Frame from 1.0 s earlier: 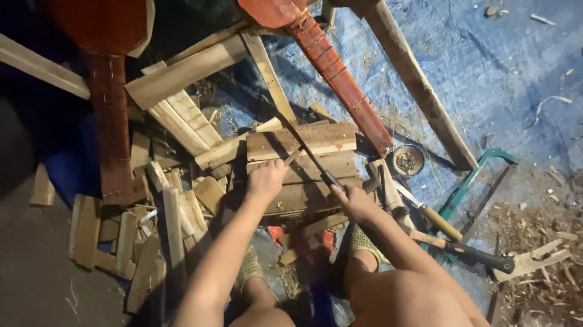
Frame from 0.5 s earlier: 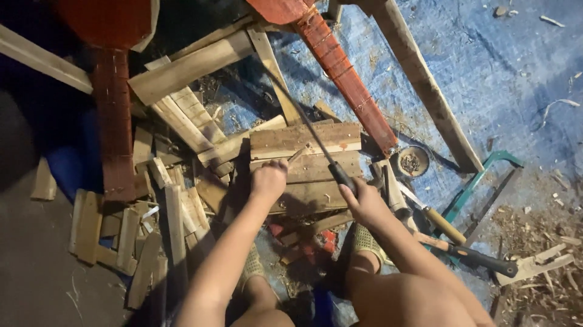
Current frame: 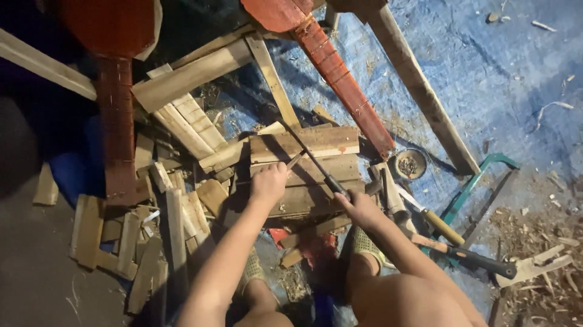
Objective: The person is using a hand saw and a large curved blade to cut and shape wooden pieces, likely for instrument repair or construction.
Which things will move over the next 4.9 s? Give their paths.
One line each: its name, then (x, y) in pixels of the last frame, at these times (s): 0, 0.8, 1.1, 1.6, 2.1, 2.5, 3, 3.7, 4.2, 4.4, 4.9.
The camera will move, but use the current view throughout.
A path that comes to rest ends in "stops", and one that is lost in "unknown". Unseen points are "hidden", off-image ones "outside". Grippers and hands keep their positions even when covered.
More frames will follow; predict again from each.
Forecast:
long curved blade with black handle: (312, 158) (313, 157) (311, 132) (312, 151) (314, 140) (311, 157) (308, 144) (305, 154) (306, 152) (309, 155) (309, 143)

